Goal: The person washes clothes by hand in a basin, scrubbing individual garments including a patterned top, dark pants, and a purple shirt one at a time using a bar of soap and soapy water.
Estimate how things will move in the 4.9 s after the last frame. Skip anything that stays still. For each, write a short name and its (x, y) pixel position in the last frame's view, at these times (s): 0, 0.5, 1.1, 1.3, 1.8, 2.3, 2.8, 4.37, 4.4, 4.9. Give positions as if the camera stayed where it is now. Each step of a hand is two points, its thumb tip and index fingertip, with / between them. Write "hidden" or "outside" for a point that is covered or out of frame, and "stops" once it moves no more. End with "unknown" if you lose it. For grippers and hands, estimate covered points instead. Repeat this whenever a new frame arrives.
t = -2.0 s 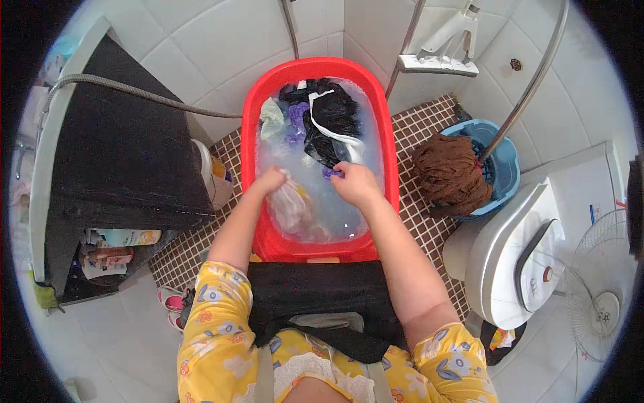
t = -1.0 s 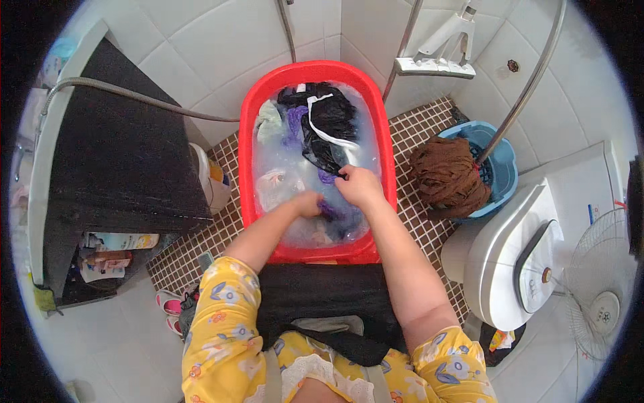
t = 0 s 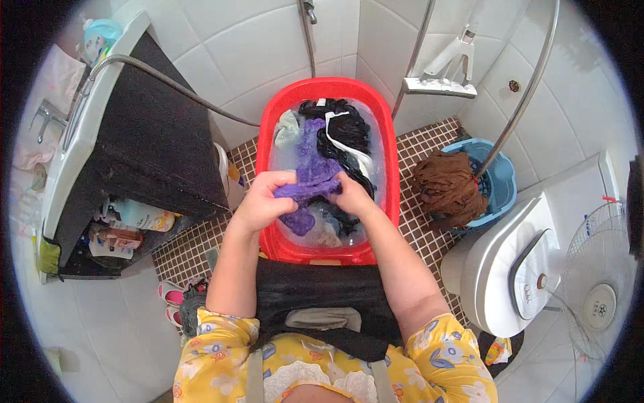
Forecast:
purple shirt: (312, 179) (309, 178) (324, 172) (332, 171) (298, 170) (299, 116) (299, 58) (304, 186) stops
left hand: (293, 207)/(297, 198) (276, 187)/(265, 183) (321, 190)/(314, 177) (325, 178)/(325, 168) (272, 128)/(284, 128) (234, 64)/(246, 66) outside (286, 241)/(291, 226) stops
right hand: (329, 193)/(335, 181) (363, 169)/(360, 160) (353, 147)/(351, 146) (362, 148)/(358, 147) (340, 187)/(339, 183) (404, 102)/(394, 99) outside (323, 277)/(321, 272) (324, 278)/(321, 272) (330, 279)/(323, 271)

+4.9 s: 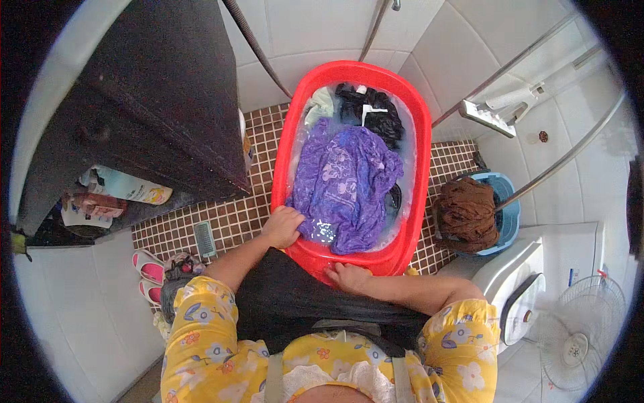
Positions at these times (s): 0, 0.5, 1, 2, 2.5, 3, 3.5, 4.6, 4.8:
purple shirt: (344, 186) (347, 187) (349, 186) (352, 176) (352, 179) (345, 188) (363, 186) (353, 188) (356, 181)
yellow soap bar: hidden hidden (333, 270) (334, 175) (313, 189) (339, 157) (411, 165) (374, 183) (350, 205)
left hand: (299, 231)/(304, 220) (299, 230)/(302, 220) (299, 230)/(301, 221) (304, 239)/(300, 233) (306, 239)/(299, 234) (305, 242)/(296, 237) (325, 239)/(331, 221) (335, 232)/(333, 234) (320, 209)/(325, 215)
right hand: (340, 281)/(332, 271) (344, 276)/(344, 272) (336, 278)/(333, 270) (335, 187)/(325, 176) (311, 202)/(309, 188) (342, 170)/(332, 162) (404, 165)/(408, 160) (370, 192)/(369, 186) (346, 214)/(347, 205)

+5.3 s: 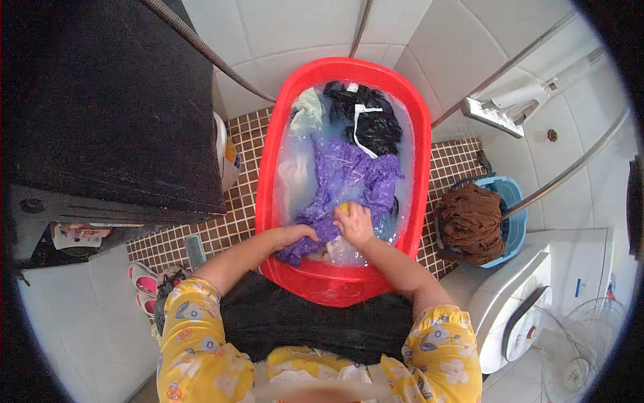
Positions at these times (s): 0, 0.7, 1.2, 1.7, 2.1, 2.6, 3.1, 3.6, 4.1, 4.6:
purple shirt: (344, 189) (346, 190) (349, 207) (338, 209) (338, 228) (342, 218) (341, 238) (354, 224) (340, 229) (343, 213)
yellow soap bar: (344, 210) (365, 198) (382, 184) (327, 221) (324, 226) (320, 232) (323, 235) (327, 238) (335, 244) (343, 250)
left hand: (320, 237)/(323, 245) (339, 237)/(328, 204) (323, 252)/(329, 244) (316, 267)/(321, 267) (311, 267)/(323, 268) (309, 263)/(314, 263) (312, 263)/(324, 264) (318, 266)/(318, 255) (317, 233)/(307, 232) (295, 194)/(303, 198)
right hand: (339, 223)/(337, 211) (356, 208)/(362, 189) (373, 190)/(375, 175) (325, 236)/(317, 227) (368, 198)/(364, 185) (321, 246)/(313, 233) (377, 202)/(377, 193) (329, 243)/(327, 235) (373, 213)/(371, 207) (344, 254)/(337, 246)

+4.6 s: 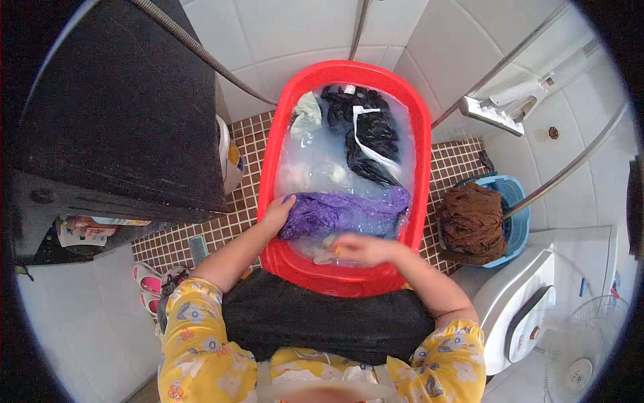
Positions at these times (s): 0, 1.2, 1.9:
yellow soap bar: (340, 250) (344, 291) (344, 291)
left hand: (293, 196)/(301, 200) (313, 243)/(321, 226) (315, 253)/(313, 227)
right hand: (340, 254)/(334, 246) (348, 219)/(341, 202) (329, 242)/(325, 227)

